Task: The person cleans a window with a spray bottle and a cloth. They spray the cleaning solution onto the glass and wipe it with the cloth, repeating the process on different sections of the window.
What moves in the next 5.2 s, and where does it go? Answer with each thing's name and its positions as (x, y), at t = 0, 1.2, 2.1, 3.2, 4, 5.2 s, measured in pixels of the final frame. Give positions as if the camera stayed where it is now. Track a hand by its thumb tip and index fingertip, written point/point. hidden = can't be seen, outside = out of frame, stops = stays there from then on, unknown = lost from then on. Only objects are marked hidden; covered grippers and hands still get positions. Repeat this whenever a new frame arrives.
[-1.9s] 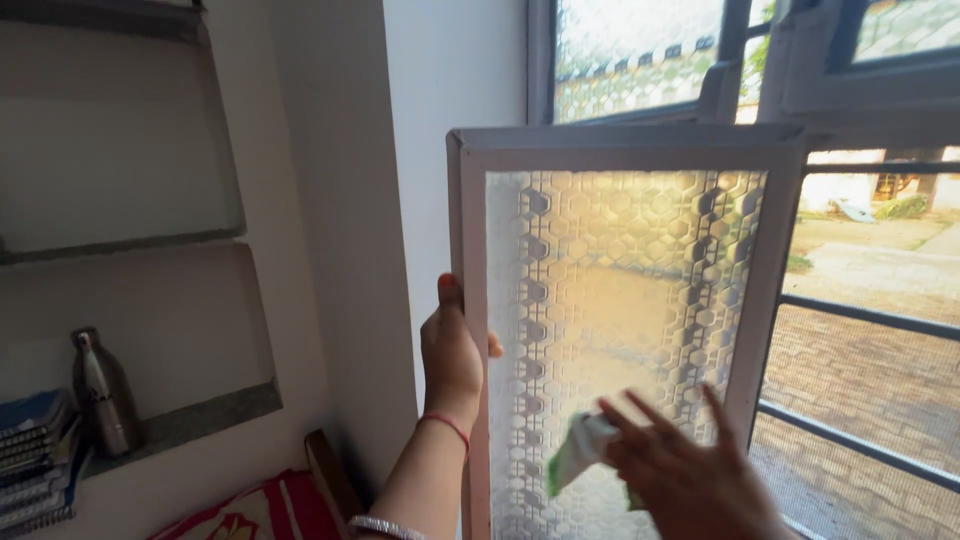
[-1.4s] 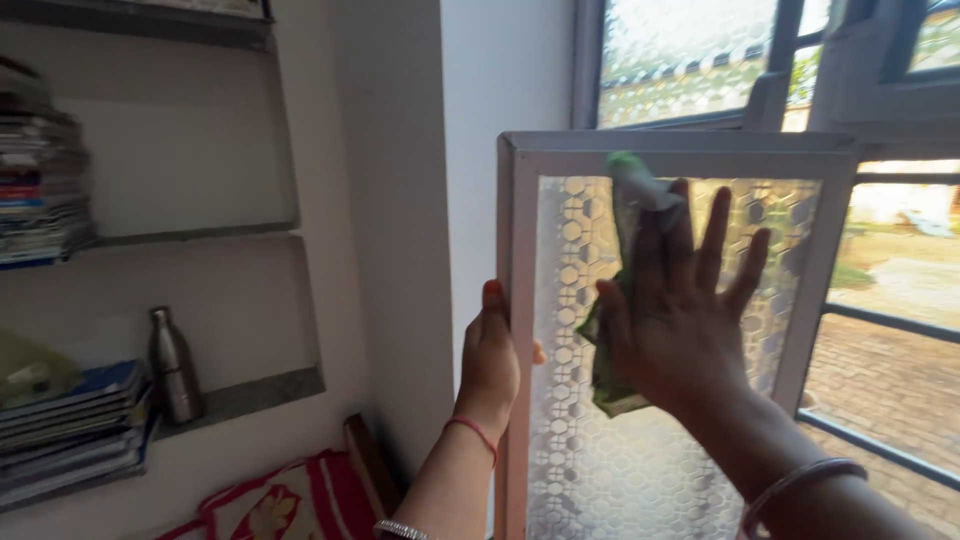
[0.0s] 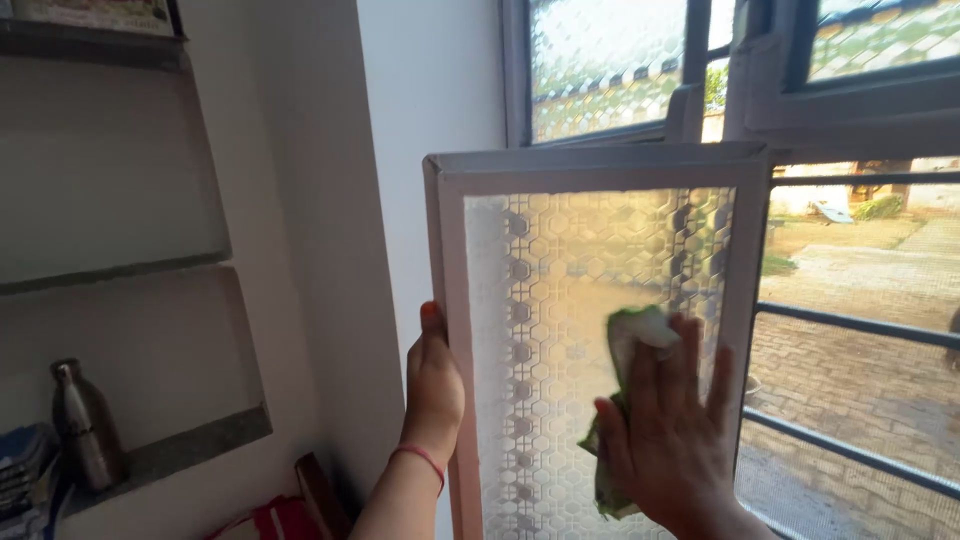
green-edged cleaning cloth: (630, 390) (726, 412) (729, 424) (675, 261) (591, 231) outside
short patterned-glass window panel: (593, 397) (593, 382) (587, 389) (602, 319) (623, 292) (845, 287)
left hand: (427, 310)/(475, 315) (435, 307)/(474, 312) (422, 314)/(464, 313) (432, 76)/(407, 77) (515, 87)/(511, 135) outside
right hand: (596, 401)/(631, 336) (717, 376)/(730, 338) (694, 431)/(739, 396) (570, 165)/(575, 149) (611, 151)/(577, 126) outside

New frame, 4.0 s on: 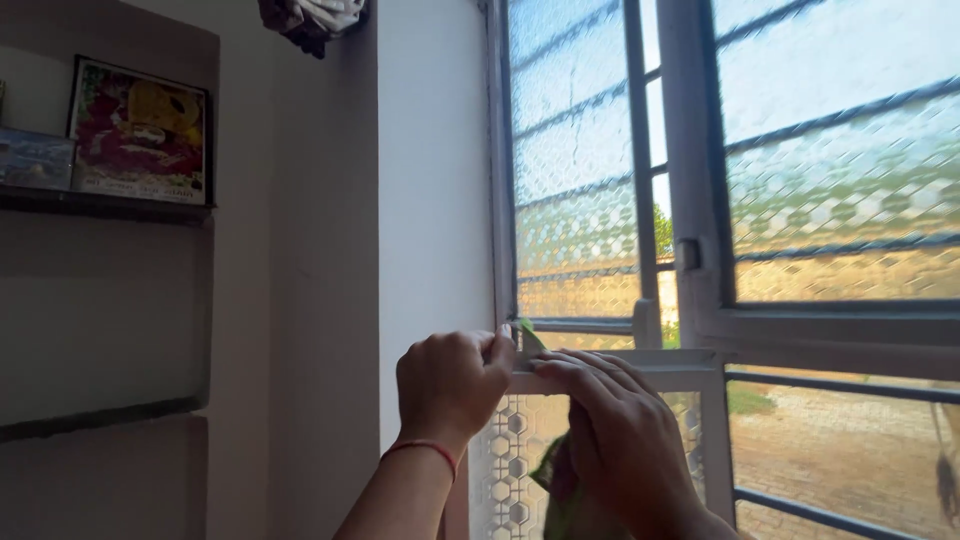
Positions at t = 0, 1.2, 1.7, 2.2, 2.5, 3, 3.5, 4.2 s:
green-edged cleaning cloth: (567, 465) outside outside outside outside outside (513, 471) (401, 478)
short patterned-glass window panel: (600, 480) (803, 492) (864, 521) (886, 537) (868, 532) (811, 498) (811, 498) hidden
tall frosted window panel with crossbar: (573, 240) (573, 240) (573, 240) (612, 302) (603, 297) (515, 286) (446, 327) (457, 341)
left hand: (502, 330)/(497, 360) outside (704, 341)/(629, 292) (689, 349)/(651, 353) (673, 340)/(643, 358) (497, 316)/(503, 348) (422, 322)/(414, 331) (362, 328)/(367, 355)
right hand: (580, 394)/(552, 370) outside outside outside outside (779, 355)/(762, 360) (530, 362)/(517, 361) (419, 411)/(404, 381)

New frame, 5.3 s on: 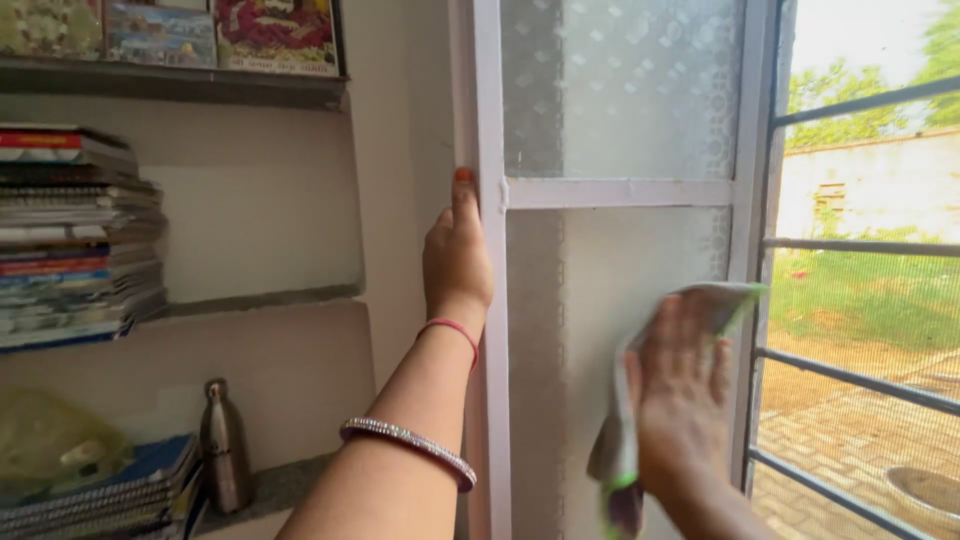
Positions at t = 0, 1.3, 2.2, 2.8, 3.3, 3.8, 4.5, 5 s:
green-edged cleaning cloth: (638, 390) (684, 402) (611, 432) (686, 327) (706, 523) outside hidden hidden
tall frosted window panel with crossbar: (615, 195) (613, 176) (615, 211) (614, 274) (614, 227) hidden hidden hidden
left hand: (460, 170)/(495, 220) (470, 261)/(485, 328) (485, 286)/(499, 351) (483, 292)/(499, 358) (468, 303)/(468, 327) outside unknown
right hand: (630, 354)/(677, 292) (677, 402)/(746, 347) (580, 491)/(603, 432) (719, 272)/(754, 233) (729, 486)/(735, 458) outside unknown

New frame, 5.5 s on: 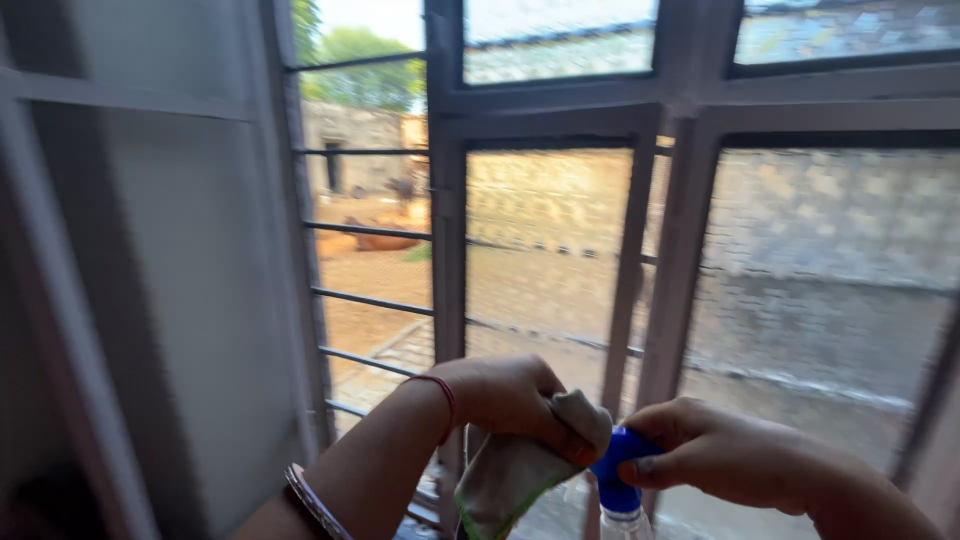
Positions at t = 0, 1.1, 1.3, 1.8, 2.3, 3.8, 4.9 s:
green-edged cleaning cloth: (518, 465) outside outside (18, 62) (19, 77) (45, 174) (40, 118)
clear spray bottle with blue nozzle: (624, 510) (234, 167) (225, 180) (253, 205) (220, 213) (185, 246) (207, 260)
left hand: (581, 450)/(560, 428) outside (15, 21)/outside (73, 128)/(58, 88) (70, 138)/(59, 105) (90, 228)/(80, 200) (86, 168)/(74, 112)
right hand: (619, 455)/(611, 451) (200, 115)/(224, 147) (198, 119)/(219, 148) (233, 140)/(252, 168) (192, 134)/(204, 173) (97, 155)/(140, 184) (186, 141)/(194, 185)

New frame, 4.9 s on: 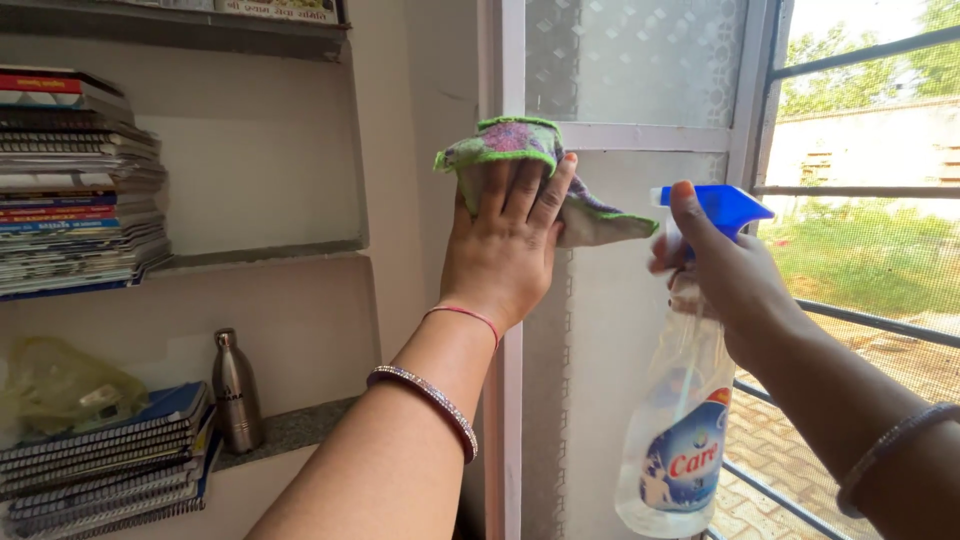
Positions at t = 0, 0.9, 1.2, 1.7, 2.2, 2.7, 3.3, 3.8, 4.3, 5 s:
green-edged cleaning cloth: (533, 168) (532, 453) (583, 340) (672, 339) (547, 444) (510, 292) outside outside (666, 468) outside
clear spray bottle with blue nozzle: (690, 375) (670, 512) (677, 508) outside (755, 531) outside outside outside outside outside
left hand: (556, 226)/(567, 158) (522, 488)/(563, 443) (582, 394)/(613, 332) (665, 396)/(704, 325) (541, 487)/(581, 439) (532, 324)/(489, 266) outside/(473, 511) outside (675, 517)/(716, 487) outside
right hand: (686, 190)/(666, 251) (640, 446)/(629, 410) (652, 418)/(654, 403) (765, 415)/(756, 454) (748, 402)/(734, 439) (643, 421)/(643, 422) outside/(645, 528) outside outside outside

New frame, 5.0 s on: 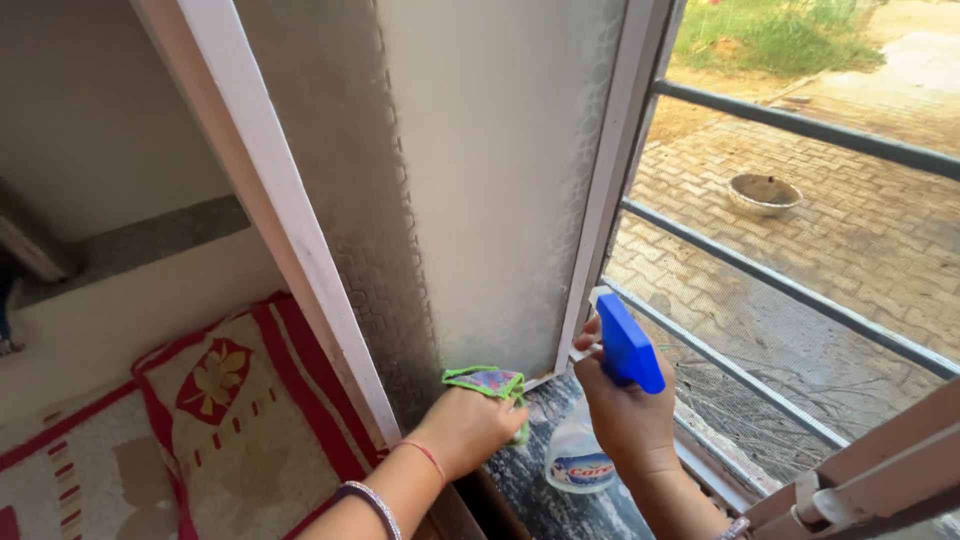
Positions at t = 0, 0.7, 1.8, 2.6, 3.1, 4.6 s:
green-edged cleaning cloth: (487, 390) (646, 361) (634, 366) (689, 433) (830, 436) (762, 481)
clear spray bottle with blue nozzle: (593, 413) (782, 535) (867, 531) outside outside outside
left hand: (506, 422)/(508, 419) (653, 372)/(631, 358) (646, 380)/(607, 338) (740, 494)/(766, 446) (808, 432)/(855, 398) (782, 471)/(787, 451)
right hand: (583, 360)/(587, 332) (766, 450)/(786, 398) (876, 416)/(870, 397) outside outside outside

